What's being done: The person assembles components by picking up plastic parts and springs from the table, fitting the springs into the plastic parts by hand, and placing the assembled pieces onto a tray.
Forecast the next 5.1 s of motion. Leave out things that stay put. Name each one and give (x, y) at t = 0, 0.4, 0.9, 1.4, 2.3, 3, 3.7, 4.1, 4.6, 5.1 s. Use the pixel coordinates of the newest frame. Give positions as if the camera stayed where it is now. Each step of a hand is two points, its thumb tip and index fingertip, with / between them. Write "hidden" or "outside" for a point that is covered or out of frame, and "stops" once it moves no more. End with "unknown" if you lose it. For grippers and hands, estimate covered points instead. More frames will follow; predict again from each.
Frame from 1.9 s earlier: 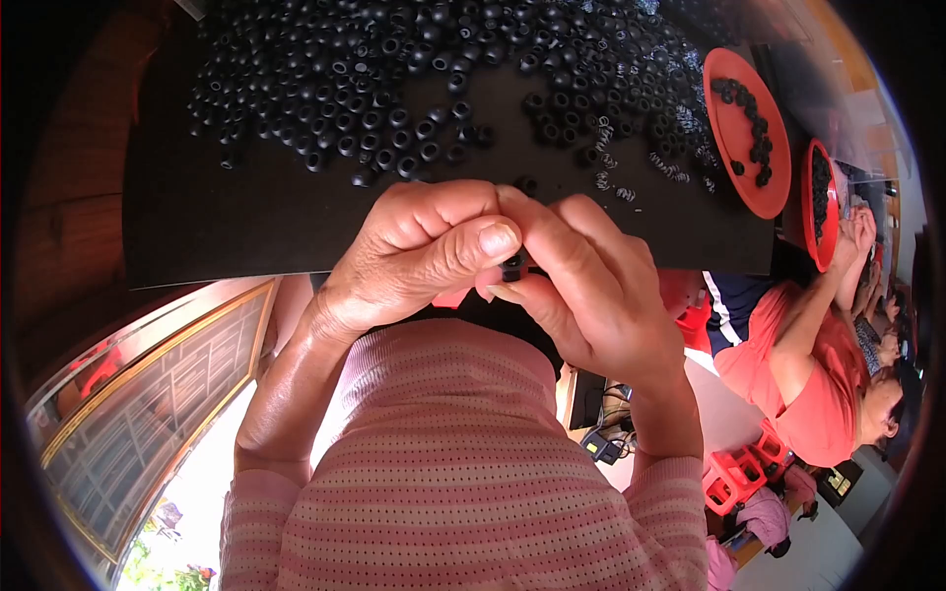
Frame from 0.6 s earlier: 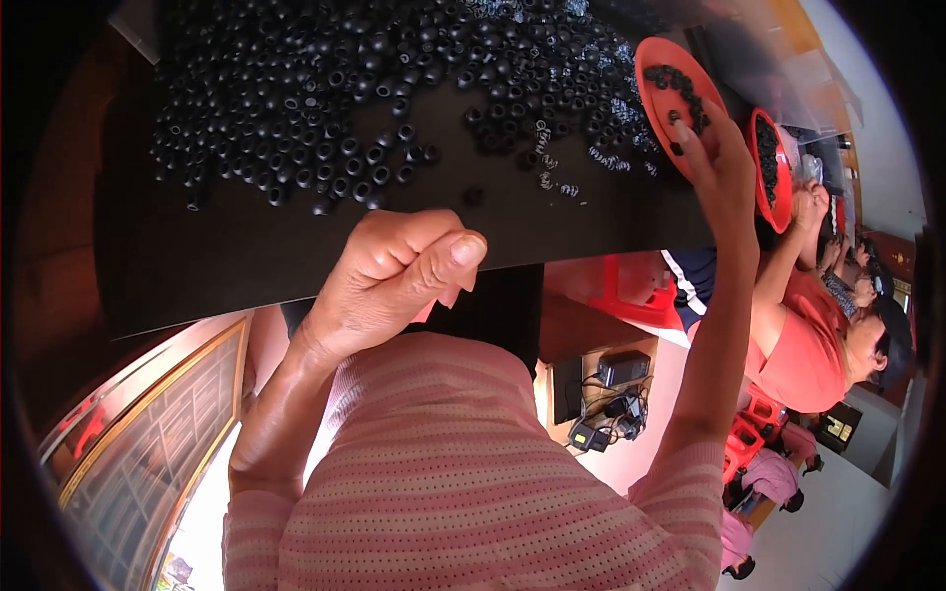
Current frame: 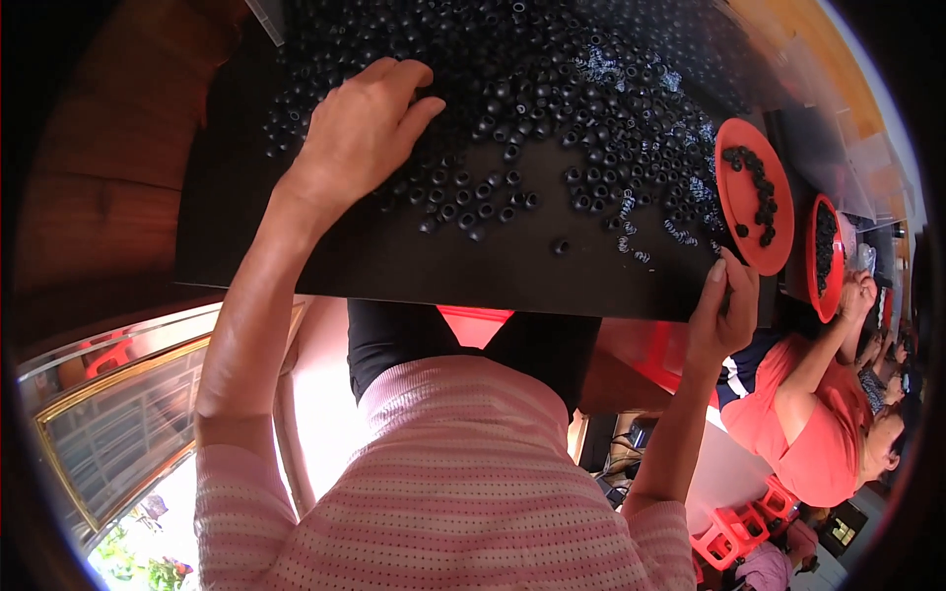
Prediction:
black plastic ring: (560, 247) (560, 247) (560, 247) (569, 258) (586, 282) (584, 308) hidden hidden hidden hidden
left hand: (432, 101)/(425, 78) (494, 105)/(488, 83) (523, 102)/(521, 102) (542, 312)/(531, 310) (561, 273)/(581, 297) (573, 276)/(574, 299) (578, 293)/(560, 312) (577, 299)/(560, 315) (575, 305)/(560, 318) (575, 310)/(562, 316)
right hand: (719, 265)/(724, 247) (710, 266)/(717, 249) (712, 268)/(720, 253) (562, 258)/(569, 235) (580, 294)/(593, 262) (577, 305)/(591, 266) (668, 224)/(669, 196) (606, 197)/(604, 167) (604, 187)/(595, 163) (646, 242)/(648, 223)

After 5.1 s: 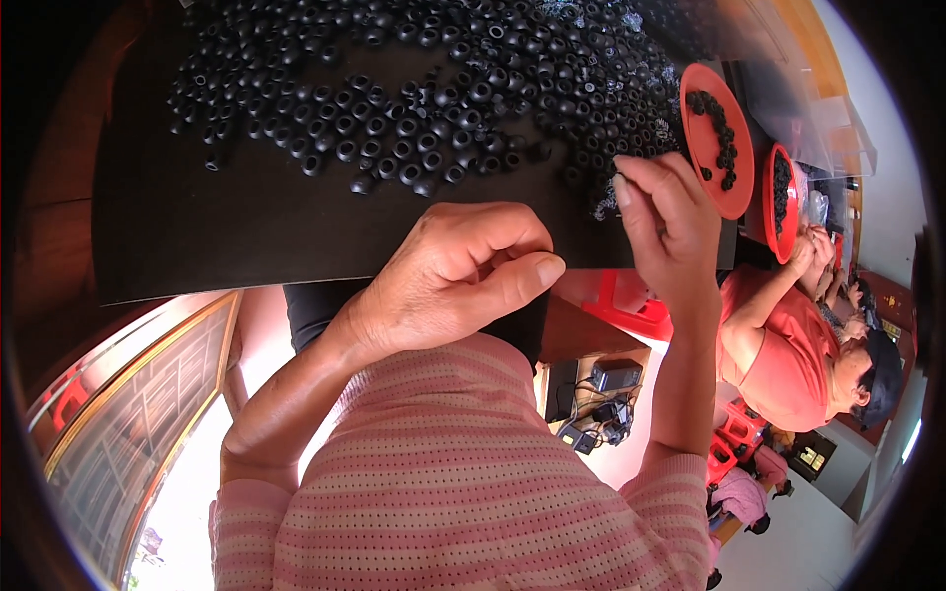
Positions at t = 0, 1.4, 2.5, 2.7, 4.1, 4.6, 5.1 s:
black plastic ring: hidden hidden hidden hidden (577, 121) (573, 146) hidden
right hand: (618, 185)/(620, 164) (577, 154)/(581, 129) (550, 164)/(550, 141) (560, 148)/(557, 128) (571, 137)/(580, 113) (580, 158)/(580, 141) (580, 145)/(574, 128)

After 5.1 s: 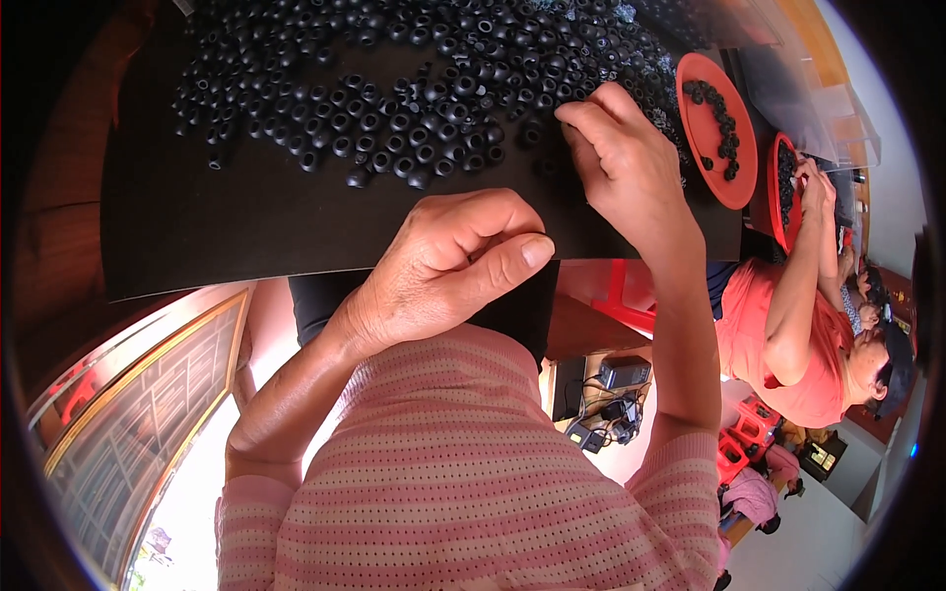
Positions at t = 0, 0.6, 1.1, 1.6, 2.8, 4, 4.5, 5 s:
rounded black plastic cap: hidden (537, 237) (534, 228) (525, 217) (533, 229) stops
right hand: (575, 135)/(568, 119) (587, 175)/(572, 148) (540, 239)/(530, 200) (559, 228)/(549, 191) (641, 189)/(643, 178) (630, 195)/(632, 180) (628, 192)/(633, 184) (636, 195)/(650, 191)

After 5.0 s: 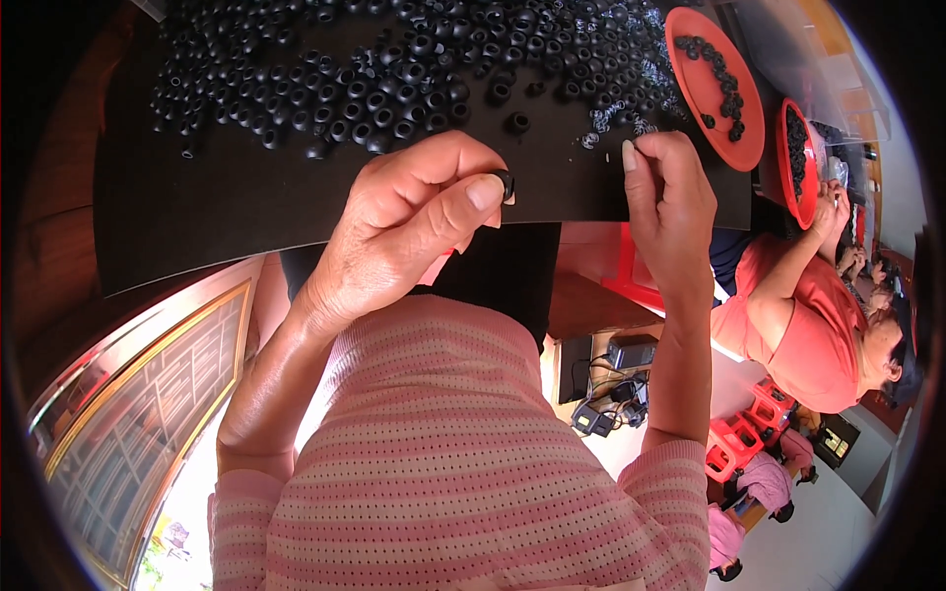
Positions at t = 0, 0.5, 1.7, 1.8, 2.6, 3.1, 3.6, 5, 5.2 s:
rounded black plastic cap: (503, 183) (503, 183) (507, 188) (507, 188) (507, 187) (507, 186) (510, 186) (489, 163) (496, 135)
right hand: (627, 151)/(643, 146) (623, 159)/(636, 153) (618, 158)/(626, 141) (618, 159)/(626, 142) (612, 156)/(622, 150) (613, 153)/(621, 143) (613, 149)/(621, 140) (636, 144)/(634, 130) (638, 150)/(638, 133)

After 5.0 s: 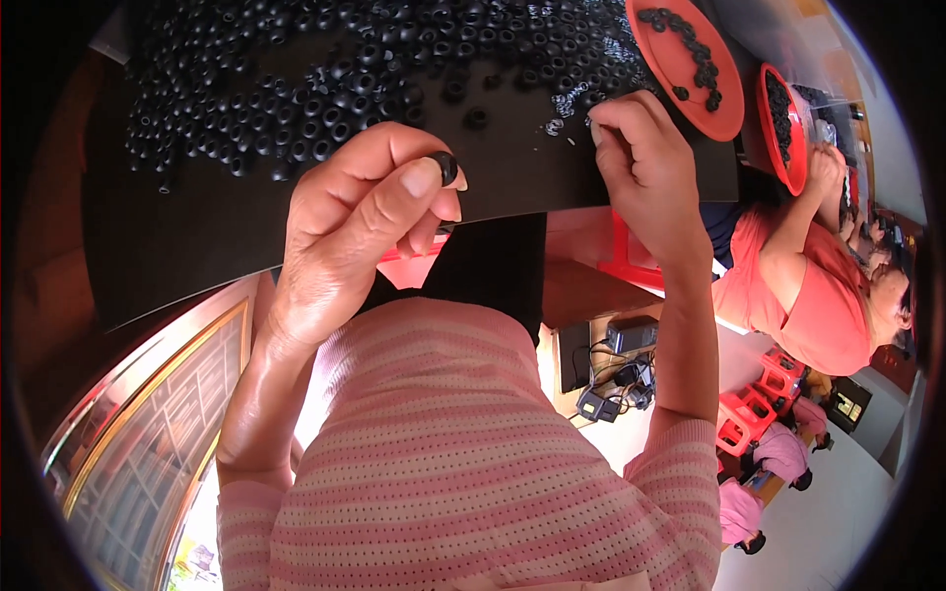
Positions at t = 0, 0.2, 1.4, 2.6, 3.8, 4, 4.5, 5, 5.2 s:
rounded black plastic cap: (442, 167) (446, 138) hidden hidden hidden hidden hidden hidden hidden
small metal spring: hidden hidden (585, 120) (568, 157) (548, 124) (552, 124) (545, 117) (590, 113) hidden
left hand: (427, 158)/(458, 172) (432, 132)/(461, 146) (430, 129)/(424, 106) (553, 162)/(558, 146) (539, 132)/(534, 122) (538, 136)/(534, 125) (533, 120)/(528, 108) (507, 101)/(516, 84) (491, 96)/(495, 80)
right hand: (606, 126)/(602, 112) (609, 133)/(606, 115) (596, 130)/(595, 114) (578, 133)/(580, 165) (554, 104)/(561, 143) (561, 103)/(566, 144) (551, 108)/(550, 123) (601, 126)/(602, 114) (601, 129)/(600, 112)

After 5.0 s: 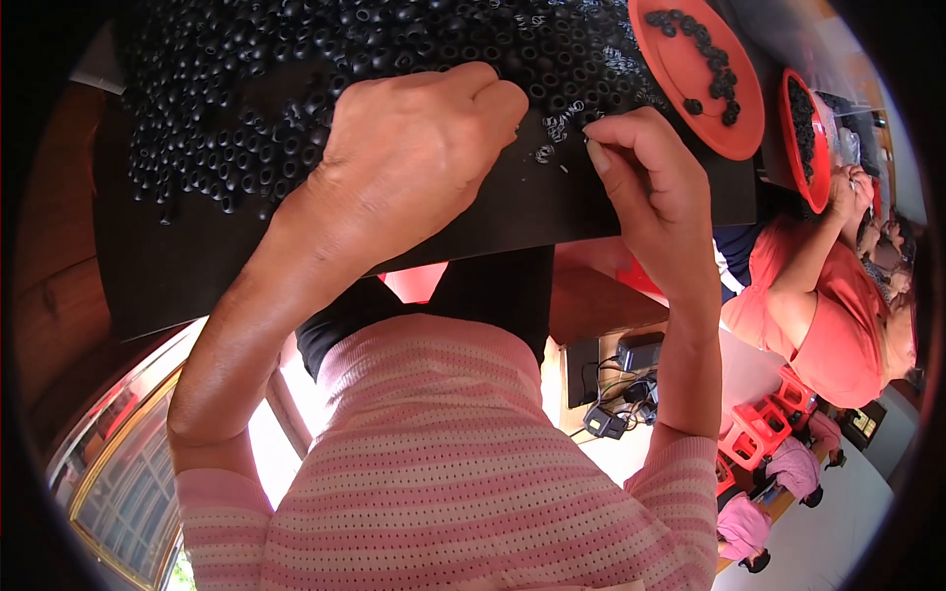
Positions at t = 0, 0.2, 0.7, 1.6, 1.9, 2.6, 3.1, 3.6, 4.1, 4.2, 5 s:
small tangled metal springs: hidden hidden (556, 133) (554, 102) (550, 109) (546, 116) (540, 142) (552, 131) (544, 128) (544, 131) (531, 110)
left hand: (492, 127)/(500, 109) (471, 124)/(473, 107) (451, 142)/(447, 135) (530, 96)/(512, 130) (533, 70)/(534, 107) (535, 134)/(530, 115) (524, 156)/(527, 129) (544, 147)/(532, 163) (537, 144)/(526, 125) (535, 144)/(528, 123) (511, 123)/(489, 145)
right hand: (597, 150)/(597, 137) (599, 152)/(597, 134) (578, 142)/(573, 121) (558, 112)/(564, 99) (553, 114)/(556, 95) (550, 101)/(549, 144) (546, 104)/(548, 151) (553, 115)/(559, 134) (546, 112)/(556, 158) (548, 113)/(555, 162) (534, 124)/(545, 122)

